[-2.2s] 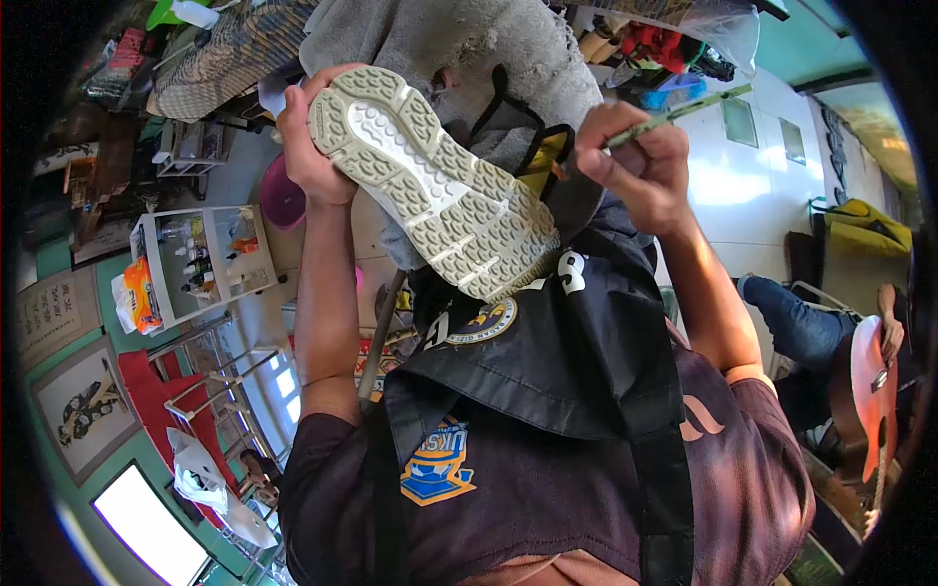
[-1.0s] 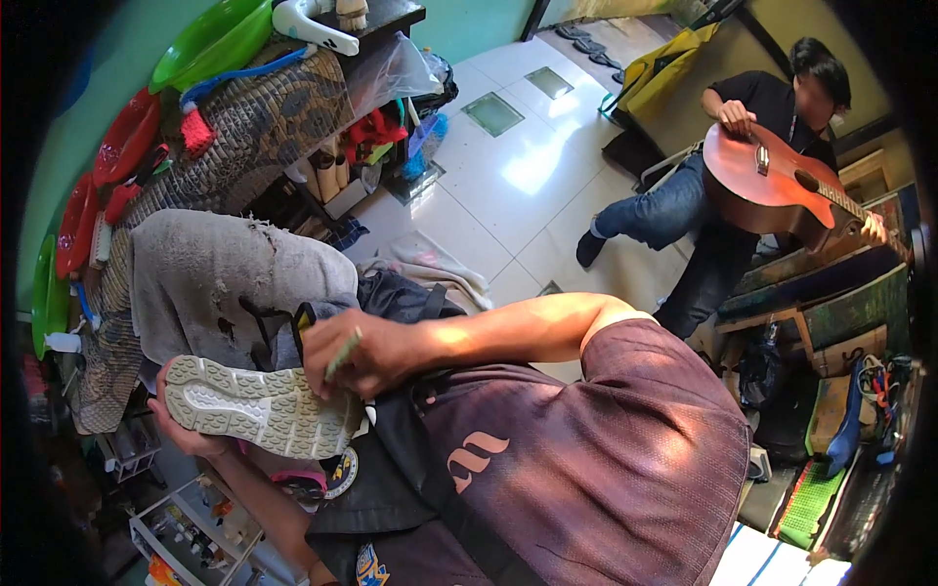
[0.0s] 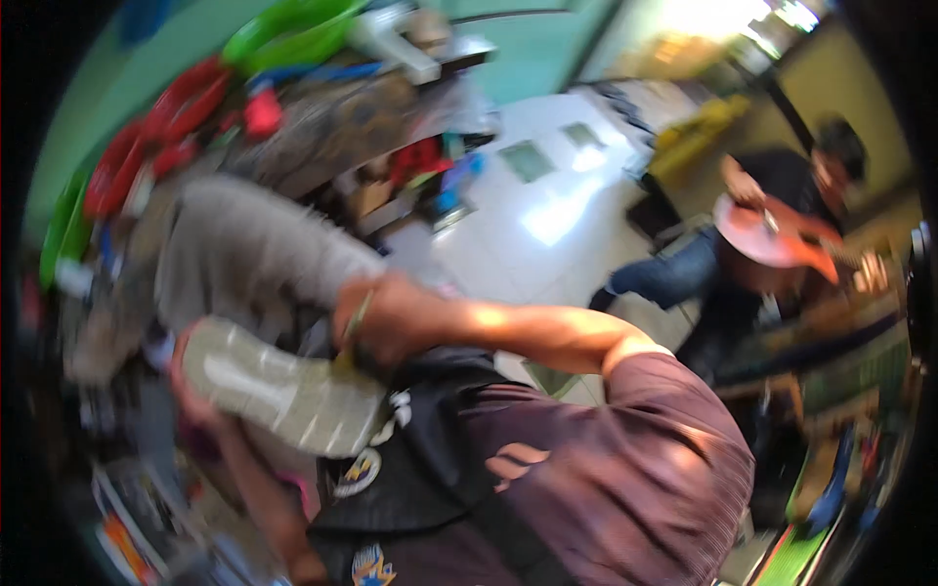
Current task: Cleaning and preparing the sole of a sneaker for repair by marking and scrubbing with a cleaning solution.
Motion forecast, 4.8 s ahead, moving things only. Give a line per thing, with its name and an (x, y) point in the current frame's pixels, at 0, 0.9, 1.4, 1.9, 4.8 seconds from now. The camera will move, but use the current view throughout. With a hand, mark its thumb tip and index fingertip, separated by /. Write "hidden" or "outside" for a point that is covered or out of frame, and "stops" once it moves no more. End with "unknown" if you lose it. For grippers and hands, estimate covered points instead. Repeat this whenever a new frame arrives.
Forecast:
sneaker with beige and white sole: (281, 388) (211, 380) (206, 347) (211, 354) (230, 337)
thin green stick tool: (353, 325) hidden hidden (292, 96) hidden
blue long-handled scrub brush: hidden (265, 83) (265, 83) (284, 75) (177, 155)
left hand: (170, 363)/(194, 323) (146, 388)/(188, 345) (153, 341)/(208, 315) (154, 353)/(210, 325) (161, 297)/(218, 277)
right hand: (369, 336)/(354, 331) (345, 102)/(347, 93) (194, 158)/(185, 145) (303, 68)/(309, 55) (209, 130)/(200, 130)

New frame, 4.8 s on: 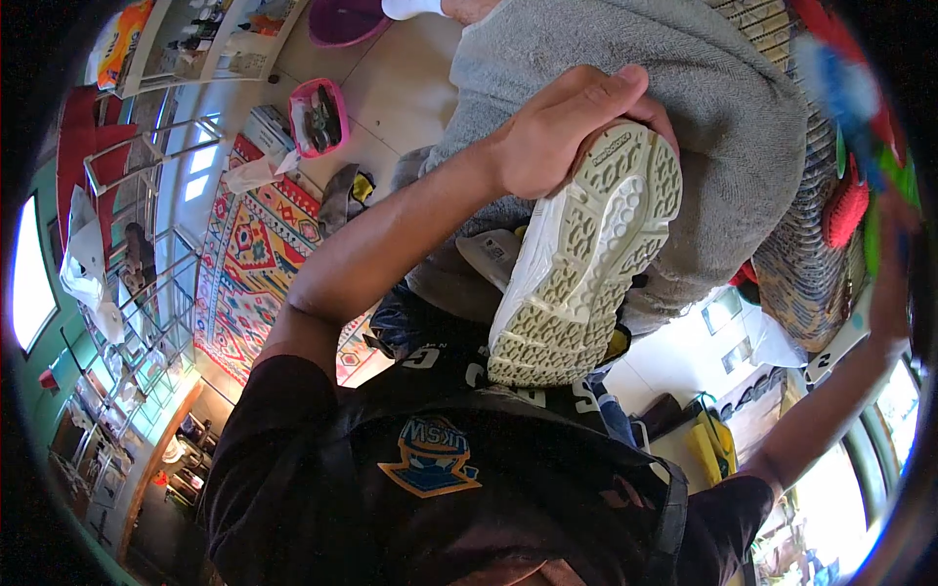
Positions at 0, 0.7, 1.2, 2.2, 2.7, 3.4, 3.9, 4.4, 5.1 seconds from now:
sneaker with beige and white sole: (583, 256) (573, 266) (568, 264) (556, 271) (542, 270) (551, 262) stops
blue long-handled scrub brush: (857, 125) (662, 277) (669, 237) (631, 251) (666, 293) (641, 284) (680, 213) (601, 330) (585, 361)
left hand: (636, 63)/(665, 164) (629, 137)/(630, 131) (600, 162)/(627, 99) (564, 105)/(596, 173) (525, 100)/(598, 184) (514, 79)/(603, 171) (541, 79)/(612, 169) (535, 74)/(610, 169) (545, 75)/(611, 168)
right hand: (868, 200)/(871, 169) (726, 293)/(724, 274) (723, 257)/(718, 229) (712, 268)/(710, 240) (711, 304)/(714, 280) (704, 290)/(689, 283) (722, 245)/(712, 228) (695, 323)/(680, 306) (665, 338)/(654, 333)

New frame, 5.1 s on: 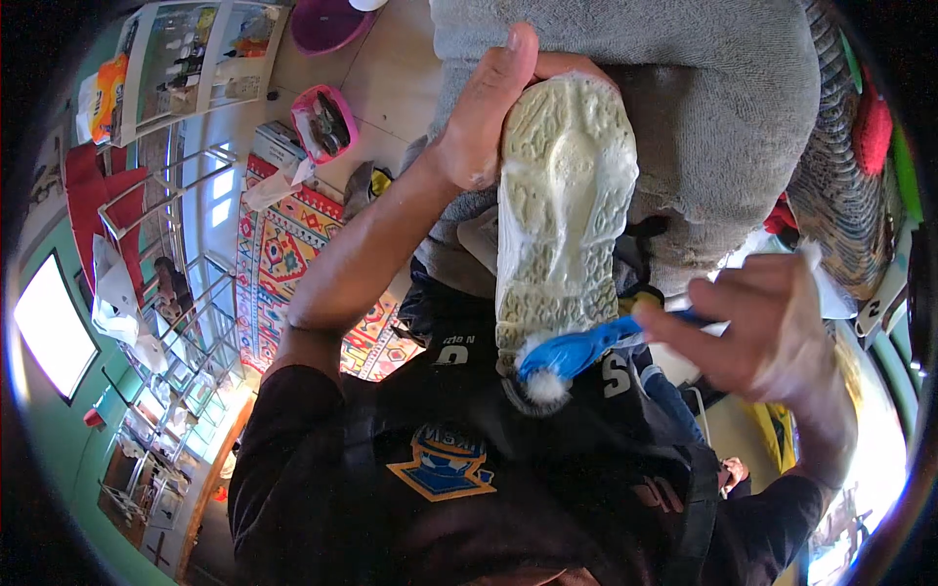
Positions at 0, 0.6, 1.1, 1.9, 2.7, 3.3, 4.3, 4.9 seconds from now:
sneaker with beige and white sole: (564, 223) (562, 227) (561, 228) (564, 234) (567, 227) (548, 222) (550, 221) (495, 197)
blue long-handled scrub brush: (616, 333) (638, 226) (614, 298) (610, 222) (689, 137) (650, 293) (583, 280) (827, 180)
left hand: (507, 20)/(613, 111) (504, 19)/(612, 109) (488, 15)/(626, 113) (492, 20)/(636, 104) (433, 34)/(624, 117) (433, 36)/(553, 77) (455, 40)/(569, 99) outside/(602, 32)
right hand: (705, 297)/(691, 293) (728, 205)/(720, 168) (711, 266)/(680, 245) (733, 220)/(704, 190) (735, 205)/(709, 177) (713, 280)/(703, 270) (679, 246)/(661, 233) (776, 223)/(797, 222)

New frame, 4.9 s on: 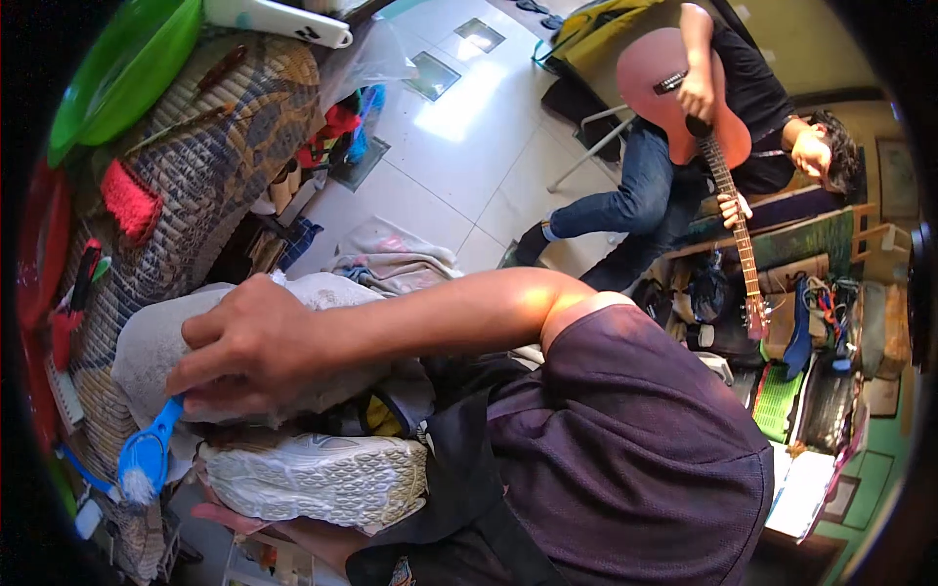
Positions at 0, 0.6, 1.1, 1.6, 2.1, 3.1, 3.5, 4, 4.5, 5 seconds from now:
sneaker with beige and white sole: (315, 481) (312, 473) (311, 476) (311, 475) (294, 503) (301, 458) (311, 471) (308, 458) (301, 476) (298, 475)
blue long-handled scrub brush: (166, 422) (164, 403) (163, 407) (163, 407) (158, 375) (171, 471) (211, 489) (227, 446) (217, 436) (217, 436)
left hand: (197, 500)/(202, 424) (190, 511)/(190, 433) (198, 514)/(197, 438) (198, 517)/(196, 444) (215, 563)/(191, 495) (231, 525)/(201, 448) (222, 536)/(198, 453) (232, 475)/(217, 432) (228, 506)/(219, 467) (221, 504)/(217, 469)
right hand: (213, 404)/(201, 387) (197, 393)/(189, 373) (196, 395)/(188, 375) (197, 397)/(188, 374) (184, 385)/(181, 356) (245, 479)/(175, 459) (252, 482)/(213, 468) (248, 340)/(229, 310) (585, 121)/(596, 124) (646, 129)/(647, 133)

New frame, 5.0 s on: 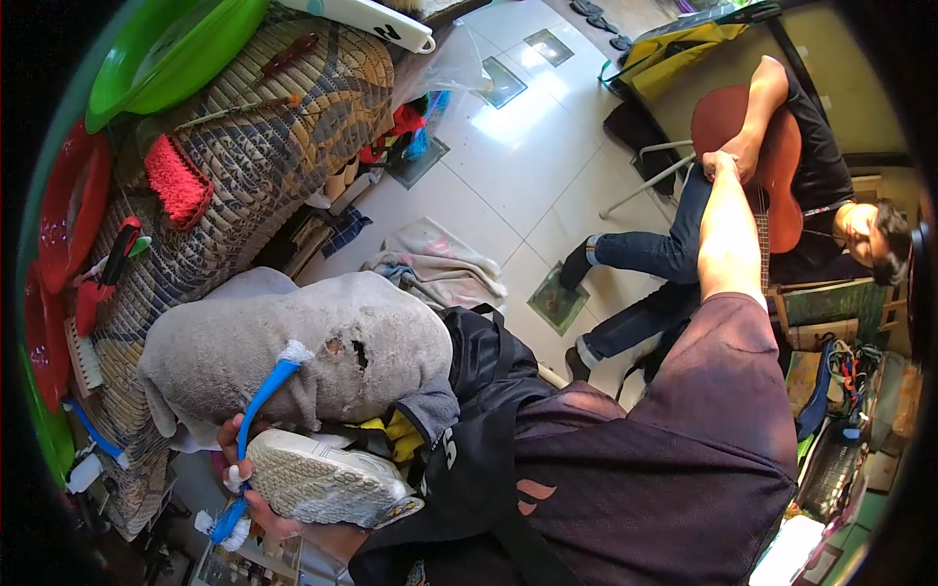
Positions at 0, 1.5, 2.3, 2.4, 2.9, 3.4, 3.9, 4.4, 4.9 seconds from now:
left hand: (241, 498)/(242, 464) (247, 498)/(229, 458) (252, 496)/(230, 458) (249, 493)/(232, 455) (246, 503)/(233, 453) (245, 502)/(226, 448) (242, 503)/(224, 457) (244, 499)/(235, 460) (249, 498)/(237, 461)
right hand: (708, 172)/(709, 176) (308, 392)/(266, 322) stops

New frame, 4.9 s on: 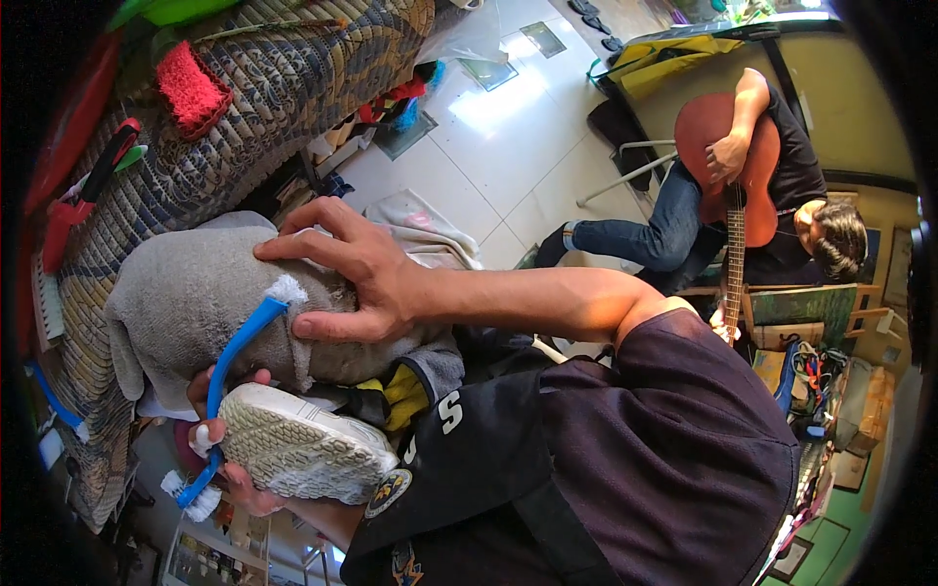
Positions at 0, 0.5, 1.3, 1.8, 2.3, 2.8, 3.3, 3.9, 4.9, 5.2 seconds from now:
sneaker with beige and white sole: (305, 444) (303, 447) (298, 443) (300, 475) (334, 459) (356, 452) (357, 461) (349, 451) (339, 462) (341, 456)
blue long-handled scrub brush: (215, 390) (214, 392) (226, 385) (221, 440) (208, 417) (359, 398) (347, 389) (352, 440) (328, 386) (357, 386)
left hand: (227, 471)/(213, 425) (223, 479)/(203, 422) (239, 473)/(225, 414) (255, 472)/(220, 406) (220, 475)/(210, 409) (254, 466)/(245, 387) (247, 482)/(239, 399) (236, 460)/(232, 395) (256, 489)/(216, 427) (249, 476)/(217, 434)

